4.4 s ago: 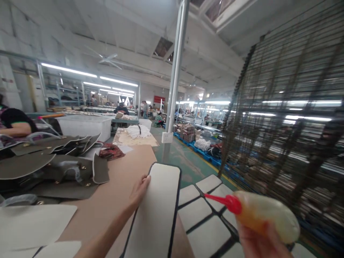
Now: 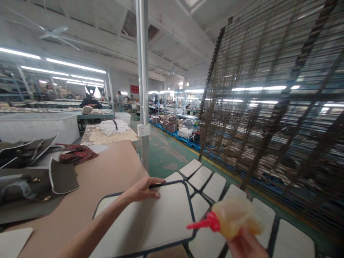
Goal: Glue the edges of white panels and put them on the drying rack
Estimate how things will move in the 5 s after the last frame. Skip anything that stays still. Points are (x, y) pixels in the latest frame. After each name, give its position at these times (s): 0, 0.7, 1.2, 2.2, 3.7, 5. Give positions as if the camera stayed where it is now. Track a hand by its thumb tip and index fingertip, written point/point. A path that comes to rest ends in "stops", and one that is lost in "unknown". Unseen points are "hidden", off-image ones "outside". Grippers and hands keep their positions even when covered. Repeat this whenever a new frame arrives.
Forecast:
glue squeeze bottle with red nozzle: hidden (237, 196) (244, 207) (254, 228) hidden (225, 214)
white panel with dark trim: (144, 221) (130, 252) outside outside (137, 238) (137, 240)
left hand: (161, 196)/(166, 187) (153, 222)/(164, 213) (153, 222)/(166, 213) (143, 224)/(157, 217) (143, 203)/(152, 190) (141, 199)/(145, 186)

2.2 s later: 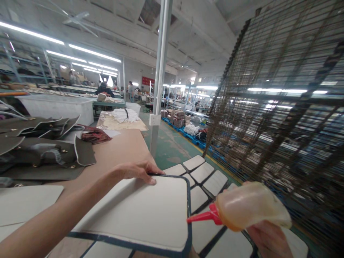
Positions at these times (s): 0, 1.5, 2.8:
glue squeeze bottle with red nozzle: (248, 207) hidden (224, 195)
white panel with dark trim: (137, 211) (148, 201) (147, 204)
left hand: (157, 186)/(167, 186) (155, 176)/(161, 170) (153, 173)/(155, 166)

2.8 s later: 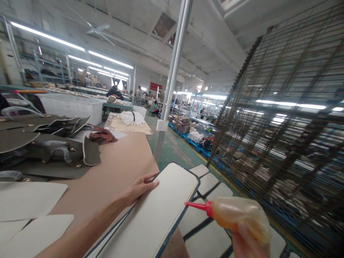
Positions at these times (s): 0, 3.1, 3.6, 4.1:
glue squeeze bottle with red nozzle: (236, 215) (218, 199) (210, 243) hidden
white panel with dark trim: (152, 215) (166, 212) (174, 210) (186, 218)
left hand: (161, 182)/(161, 174) (175, 175)/(174, 179) (172, 187)/(178, 180) (184, 195)/(192, 188)
right hand: (238, 217)/(242, 203) (219, 201)/(227, 192) (218, 243)/(223, 226) unknown

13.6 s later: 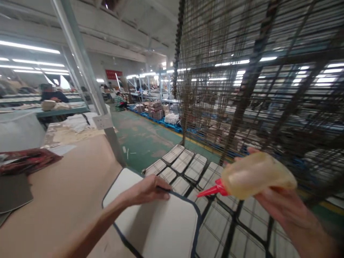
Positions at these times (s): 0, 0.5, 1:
glue squeeze bottle with red nozzle: hidden (224, 172) (213, 178)
white panel with dark trim: (153, 219) (139, 199) (122, 219)
left hand: (172, 200)/(164, 204) (164, 193)/(168, 193) (148, 216)/(160, 209)

